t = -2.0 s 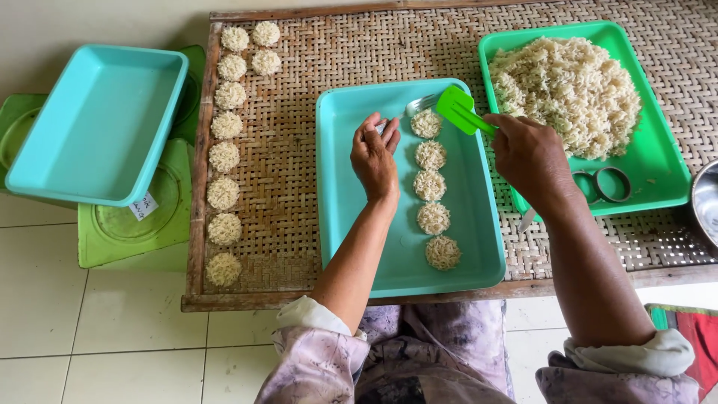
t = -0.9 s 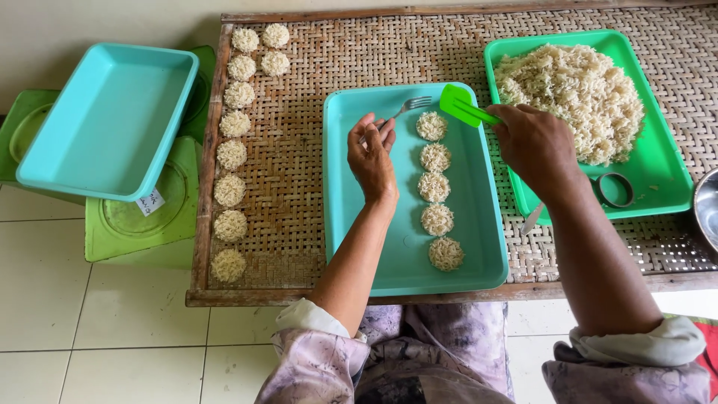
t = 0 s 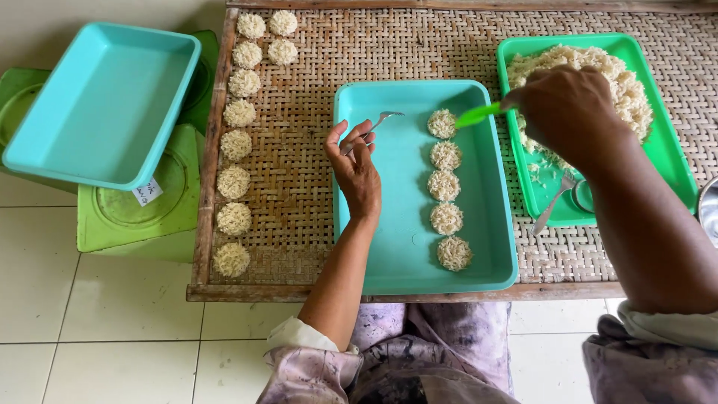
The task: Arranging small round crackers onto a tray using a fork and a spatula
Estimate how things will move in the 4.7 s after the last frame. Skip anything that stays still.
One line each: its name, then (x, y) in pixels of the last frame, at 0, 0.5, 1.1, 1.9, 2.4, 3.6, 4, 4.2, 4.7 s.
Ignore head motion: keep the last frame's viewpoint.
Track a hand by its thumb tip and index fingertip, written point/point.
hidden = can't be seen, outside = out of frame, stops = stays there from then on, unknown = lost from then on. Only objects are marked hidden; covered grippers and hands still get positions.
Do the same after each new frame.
green plastic spatula: (485, 112) (474, 124) (461, 112) (418, 153) (404, 104) (388, 117) (396, 118) (424, 113) (408, 107)
metal fork: (372, 127) (365, 122) (331, 110) (341, 109) (338, 112) (338, 114) (331, 118) (325, 127) (321, 138)
round rice cracker: (442, 123) (434, 122) (423, 123) (392, 146) (377, 136) (379, 140) (379, 137) (376, 134) (371, 132)
left hand: (360, 143)/(347, 124) (349, 136)/(337, 118) (310, 131)/(289, 115) (317, 128)/(295, 112) (317, 129)/(295, 114) (316, 130)/(296, 116) (311, 133)/(291, 114) (320, 133)/(298, 112) (314, 153)/(294, 127)
right hand: (540, 107)/(505, 102) (513, 121)/(494, 113) (489, 118)/(475, 109) (452, 143)/(433, 141) (443, 102)/(420, 100) (425, 108)/(403, 109) (443, 116)/(423, 113) (466, 97)/(445, 105) (447, 104)/(420, 87)

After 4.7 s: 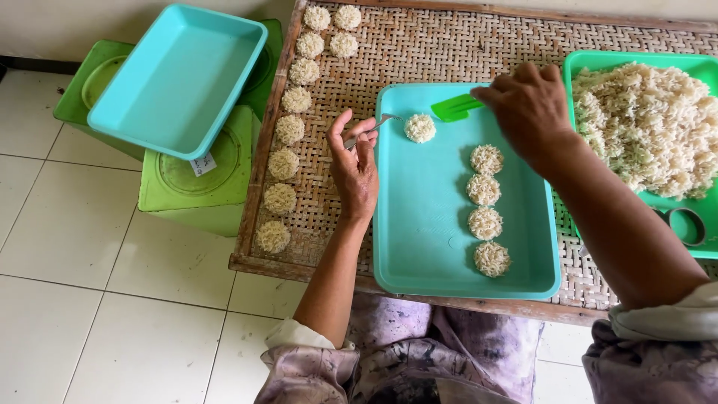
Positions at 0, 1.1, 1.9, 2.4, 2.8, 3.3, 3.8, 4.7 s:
green plastic spatula: (463, 105) (493, 132) (468, 143) (431, 136) (409, 79) (360, 70) (365, 69) (351, 52)
metal fork: (374, 127) (376, 133) (381, 136) (370, 140) (274, 83) (312, 84) (324, 86) (270, 81)
round rice cracker: (420, 128) (424, 134) (420, 129) (400, 124) (374, 70) (334, 72) stops
left hand: (365, 141)/(349, 113) (366, 141)/(354, 118) (376, 153)/(363, 129) (361, 155)/(341, 133) (272, 112)/(239, 92) (310, 100)/(292, 77) (320, 102)/(316, 80) (261, 99)/(245, 84)
right hand: (505, 105)/(478, 86) (535, 131)/(519, 123) (508, 152)/(497, 143) (458, 148)/(447, 137) (445, 93)/(429, 79) (384, 73)/(376, 69) (393, 66)/(388, 67) (382, 43)/(369, 42)

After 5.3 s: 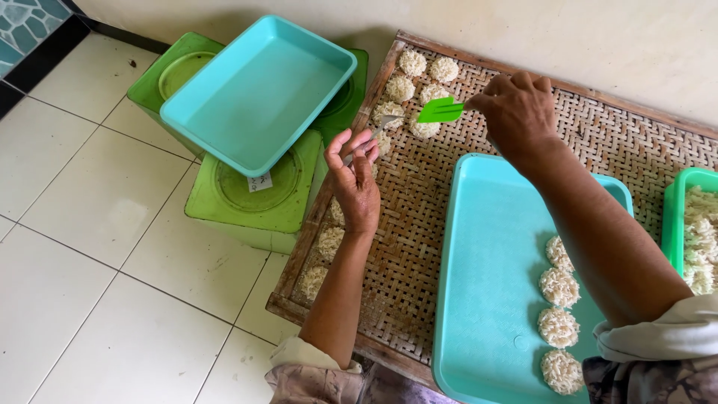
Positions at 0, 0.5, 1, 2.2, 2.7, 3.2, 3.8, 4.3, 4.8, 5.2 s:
green plastic spatula: (449, 109) (451, 105) (454, 108) (662, 285) (634, 263) (649, 240) (592, 226) (535, 231) (522, 190) (519, 196)
metal fork: (372, 135) (384, 146) (389, 146) (493, 244) (490, 246) (497, 231) (474, 205) (466, 205) stops
round rice cracker: (559, 252) (559, 252) (559, 252) (559, 252) (549, 211) (541, 193) (494, 197) (486, 196) (485, 196) (493, 199)
left hand: (363, 153)/(351, 132) (378, 157)/(367, 137) (384, 155)/(376, 137) (472, 262)/(467, 236) (472, 259)/(464, 236) (479, 243)/(476, 220) (459, 222)/(451, 198) (448, 218)/(442, 197) (445, 222)/(437, 199) (450, 218)/(441, 195)
right hand: (494, 104)/(470, 100) (494, 100)/(472, 100) (502, 108)/(477, 104) outside/(716, 290) outside/(665, 258) (716, 261)/(690, 242) (654, 242)/(630, 231) (582, 253)/(565, 238) (579, 185)/(555, 181) (574, 191)/(544, 182)

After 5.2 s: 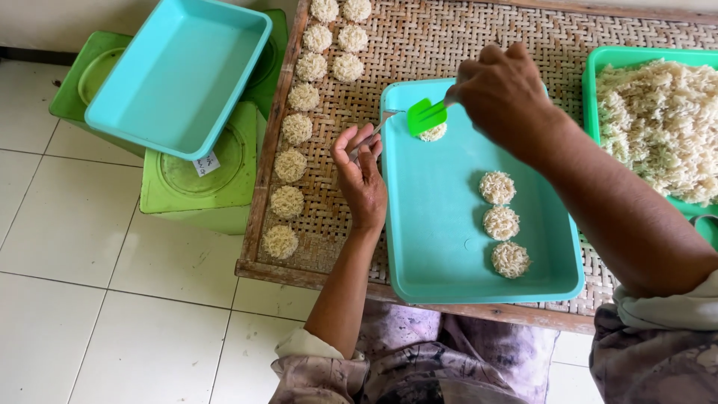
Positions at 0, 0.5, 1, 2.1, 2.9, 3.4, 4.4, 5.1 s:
green plastic spatula: (433, 112) (453, 117) (476, 79) (469, 94) (491, 126) (504, 135) (441, 110) (358, 99)
metal fork: (376, 131) (386, 131) (386, 135) (391, 119) (392, 126) (395, 119) (314, 112) (309, 116)
round rice cracker: (431, 128) (432, 117) (435, 115) (438, 122) (437, 123) (437, 121) (404, 97) (330, 100)
left hand: (367, 147)/(355, 128) (376, 145)/(367, 126) (377, 148)/(368, 129) (385, 129)/(377, 111) (383, 134)/(372, 112) (388, 133)/(381, 108) (297, 129)/(284, 107) (304, 125)/(295, 105)
right hand: (478, 93)/(451, 92) (502, 107)/(483, 96) (527, 87)/(505, 79) (511, 85)/(490, 85) (542, 115)/(521, 118) (546, 128)/(528, 126) (484, 127)/(465, 113) (386, 97)/(373, 94)

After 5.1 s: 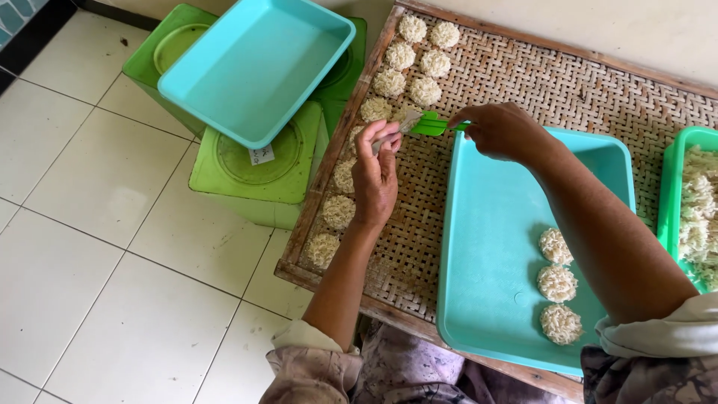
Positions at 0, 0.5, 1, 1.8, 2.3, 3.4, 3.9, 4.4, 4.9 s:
green plastic spatula: (438, 125) (466, 115) (442, 128) (416, 96) (597, 132) (579, 246) (577, 139) (527, 148) (574, 157)
metal fork: (394, 134) (400, 133) (355, 138) (348, 143) (435, 169) (470, 182) (457, 173) (460, 182) (448, 171)
round rice cracker: (555, 246) (555, 246) (555, 246) (555, 246) (555, 246) (519, 200) (523, 156) (524, 159) (527, 170)
left hand: (386, 142)/(382, 120) (398, 141)/(388, 120) (342, 158)/(329, 139) (335, 164)/(323, 146) (409, 191)/(402, 166) (451, 193)/(442, 171) (434, 194)/(423, 171) (445, 198)/(436, 176) (429, 190)/(418, 167)
right hand: (469, 130)/(454, 124) (496, 113)/(483, 109) (494, 117)/(465, 110) (461, 83)/(444, 79) (683, 162)/(672, 150) (629, 261)/(616, 247) (627, 164)/(611, 148) (567, 148)/(576, 139) (627, 150)/(599, 140)

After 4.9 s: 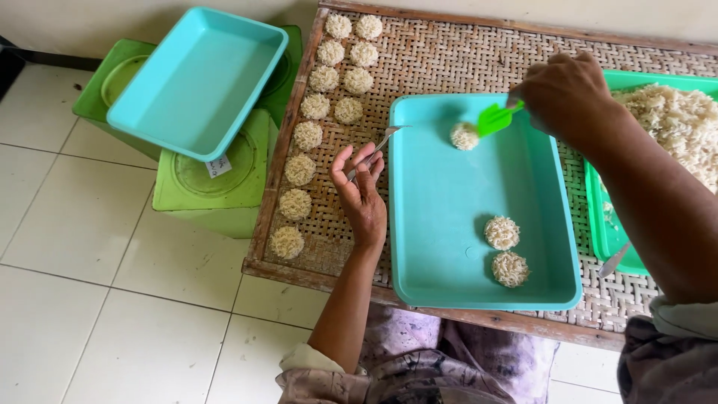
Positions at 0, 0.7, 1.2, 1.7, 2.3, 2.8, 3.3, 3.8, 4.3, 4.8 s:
green plastic spatula: (499, 116) (439, 105) (419, 129) (491, 130) (451, 138) (453, 134) (436, 140) (506, 153) (473, 121) (446, 124)
round rice cracker: (464, 136) (415, 140) (421, 141) (433, 143) (417, 146) (419, 148) (418, 148) (448, 130) (420, 133) (430, 137)
right hand: (541, 100)/(516, 96) (488, 89)/(462, 82) (464, 122)/(448, 124) (535, 133)/(512, 120) (490, 147)/(480, 131) (494, 141)/(483, 129) (479, 144)/(467, 134) (549, 153)/(542, 155) (510, 123)/(502, 118) (490, 116)/(470, 108)

